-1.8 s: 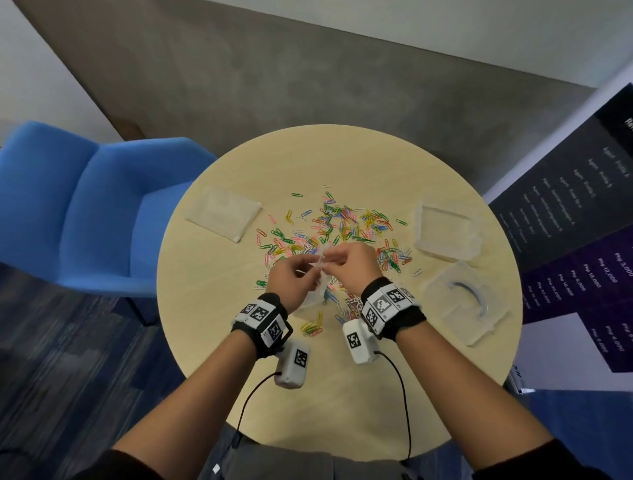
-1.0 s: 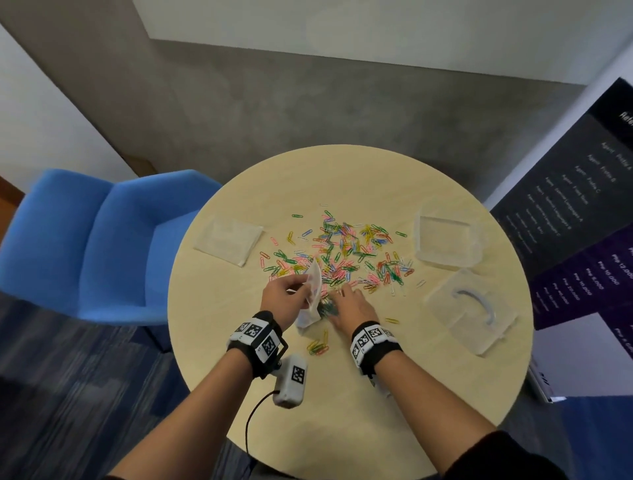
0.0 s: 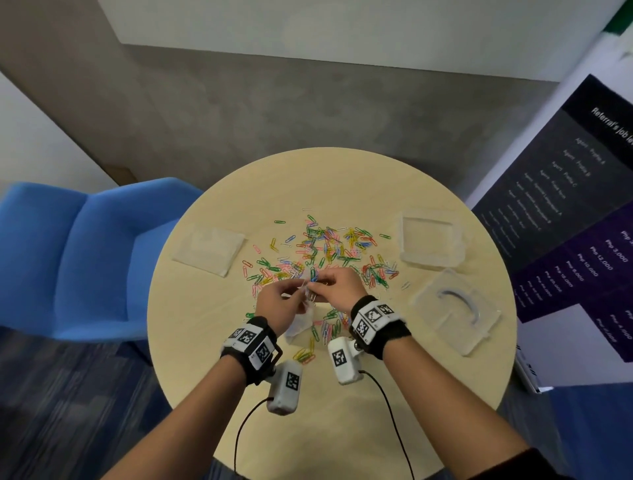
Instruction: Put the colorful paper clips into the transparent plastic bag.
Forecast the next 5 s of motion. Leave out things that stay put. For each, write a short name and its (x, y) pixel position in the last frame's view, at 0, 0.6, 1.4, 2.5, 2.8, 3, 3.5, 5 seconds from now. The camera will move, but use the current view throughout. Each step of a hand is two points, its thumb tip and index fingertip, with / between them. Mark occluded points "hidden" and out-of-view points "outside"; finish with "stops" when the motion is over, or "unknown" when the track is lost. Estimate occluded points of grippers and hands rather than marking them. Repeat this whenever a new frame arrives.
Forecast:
transparent plastic bag: (301, 315) (294, 303) (283, 307) (284, 321) (282, 317) (280, 316) (274, 305) (297, 318)
colorful paper clips: (330, 259) (330, 262) (325, 266) (317, 253) (317, 253) (317, 253) (323, 266) (325, 259)
left hand: (302, 286)/(306, 282) (286, 288)/(291, 280) (269, 297)/(275, 290) (285, 297)/(293, 293) (280, 292)/(288, 285) (276, 288)/(283, 282) (258, 290)/(265, 284) (295, 292)/(300, 288)
right hand: (310, 286)/(310, 283) (332, 315)/(354, 288) (319, 327)/(317, 322) (292, 303)/(286, 303) (292, 299)/(290, 291) (287, 287)/(282, 284) (306, 354)/(339, 309) (310, 299)/(305, 297)

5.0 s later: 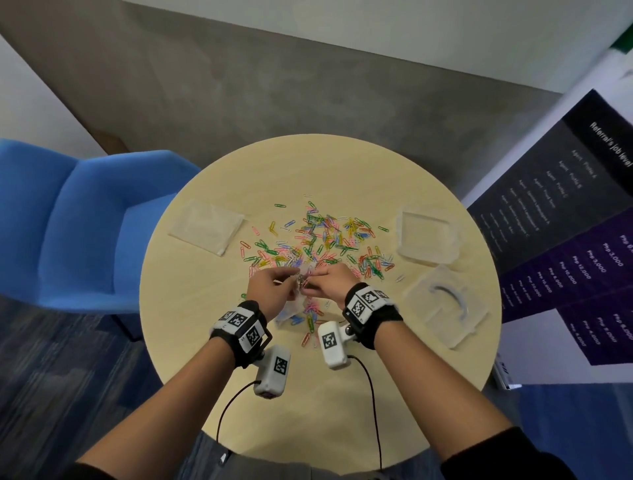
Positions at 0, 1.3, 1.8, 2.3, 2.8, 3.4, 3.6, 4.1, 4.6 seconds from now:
transparent plastic bag: (294, 302) (289, 290) (297, 294) (298, 292) (304, 282) (305, 282) (303, 285) (302, 298) (302, 300)
colorful paper clips: (326, 246) (316, 250) (315, 234) (319, 242) (323, 246) (321, 243) (321, 245) (318, 244) (318, 240)
left hand: (295, 276)/(299, 273) (290, 263)/(294, 264) (300, 259)/(298, 264) (298, 260)/(299, 264) (303, 258)/(303, 261) (304, 257)/(304, 261) (303, 259)/(303, 262) (304, 264)/(306, 265) (302, 267)/(300, 270)
right hand: (308, 284)/(303, 281) (355, 241)/(348, 244) (309, 265)/(304, 260) (340, 233)/(336, 229) (372, 249)/(374, 236) (348, 273)/(349, 259) (351, 272)/(347, 272) (314, 268)/(312, 264) (317, 279)/(308, 284)

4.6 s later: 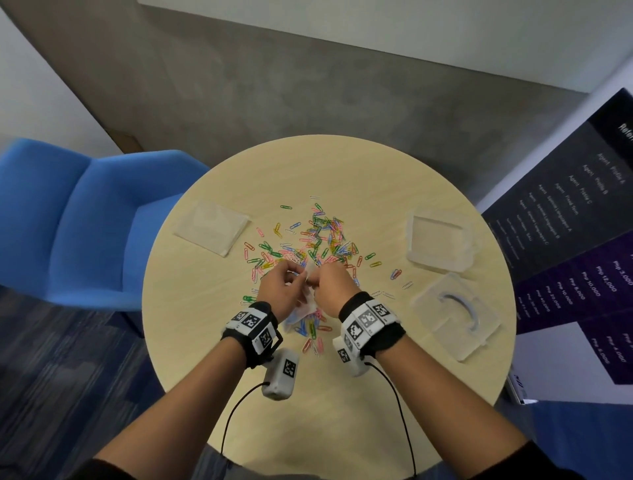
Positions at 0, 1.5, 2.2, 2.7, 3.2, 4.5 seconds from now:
transparent plastic bag: (303, 305) (295, 295) (285, 298) (224, 313) (262, 330) (237, 303)
colorful paper clips: (321, 243) (320, 253) (318, 238) (307, 262) (309, 261) (308, 245)
left hand: (304, 271)/(302, 274) (289, 273)/(289, 277) (272, 263)/(272, 267) (225, 275)/(226, 279) (269, 306)/(267, 310) (224, 283)/(224, 287)
right hand: (318, 284)/(310, 289) (344, 296)/(344, 291) (290, 269)/(280, 255) (296, 351)/(295, 310) (320, 330)/(314, 324) (255, 269)/(250, 265)

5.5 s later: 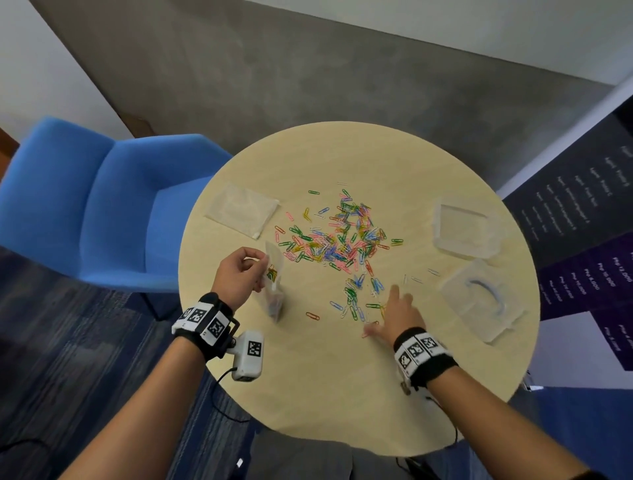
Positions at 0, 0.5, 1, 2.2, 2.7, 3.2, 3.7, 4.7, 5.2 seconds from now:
transparent plastic bag: (273, 282) (282, 285) (290, 290) (300, 301) (284, 281) (283, 283) (288, 286) (312, 294) (311, 272)
colorful paper clips: (342, 244) (345, 244) (342, 242) (347, 238) (347, 238) (344, 242) (344, 238) (360, 228) (359, 210)
left hand: (266, 259)/(265, 261) (274, 261)/(272, 264) (291, 262)/(289, 267) (306, 268)/(306, 271) (273, 256)/(275, 259) (277, 259)/(279, 261) (289, 258)/(289, 261) (316, 260)/(315, 263) (306, 241)/(306, 243)
right hand: (361, 324)/(392, 287) (344, 293)/(374, 261) (355, 301)/(344, 281) (312, 278)/(306, 265) (303, 362)/(294, 330) (347, 292)/(364, 252) (362, 320)/(350, 299) (325, 267)/(322, 261) (336, 235)/(331, 228)

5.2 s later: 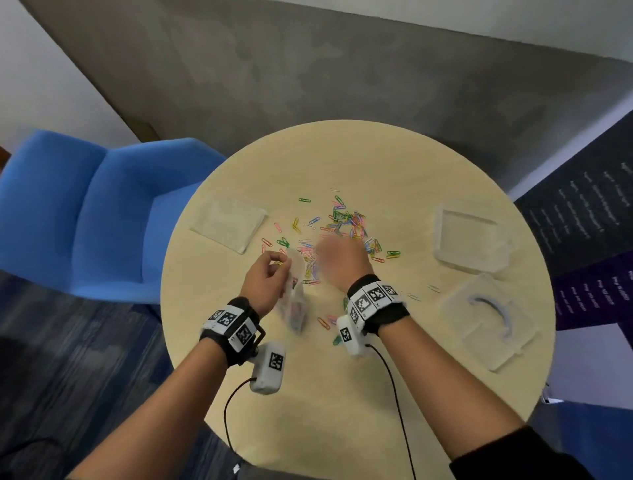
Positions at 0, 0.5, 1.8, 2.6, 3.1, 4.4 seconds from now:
transparent plastic bag: (293, 295) (271, 280) (293, 290) (288, 285) (297, 283) (302, 291)
colorful paper clips: (344, 228) (336, 245) (341, 234) (334, 261) (333, 270) (330, 249)
left hand: (288, 261)/(287, 264) (262, 251)/(262, 255) (293, 255)/(292, 259) (289, 259)/(289, 263) (294, 265)/(294, 269) (303, 261)/(301, 266)
right hand: (322, 253)/(317, 245) (325, 275)/(310, 261) (304, 260)/(296, 267) (329, 202)/(331, 194) (342, 251)/(338, 248) (314, 273)/(307, 274)

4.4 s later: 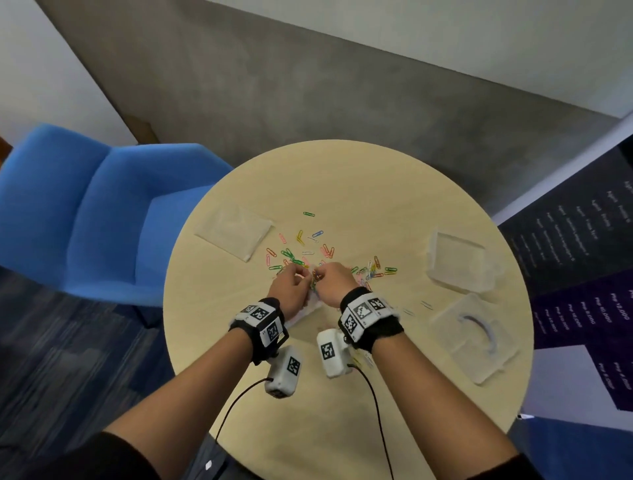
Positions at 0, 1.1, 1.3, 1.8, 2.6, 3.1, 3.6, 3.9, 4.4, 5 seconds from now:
transparent plastic bag: (308, 301) (299, 299) (300, 299) (297, 303) (282, 297) (250, 302) (253, 306) (261, 309) (286, 315) (285, 317)
colorful paper clips: (336, 262) (329, 281) (330, 283) (321, 281) (314, 284) (295, 272) (325, 272) (335, 278) (313, 295) (334, 273)
left hand: (310, 273)/(308, 277) (295, 273)/(295, 276) (298, 273)/(298, 276) (301, 273)/(300, 277) (281, 269)/(281, 274) (236, 280)/(237, 283) (250, 282)/(250, 285) (261, 284)/(261, 288) (290, 288)/(289, 292) (291, 287)/(289, 289)
right hand: (321, 284)/(313, 285) (351, 296)/(343, 287) (352, 287)/(352, 290) (321, 269)/(315, 269) (294, 263)/(289, 265) (283, 227)/(289, 214) (294, 302)/(287, 280) (331, 310)/(324, 307) (302, 283)/(301, 279) (297, 292)/(289, 295)

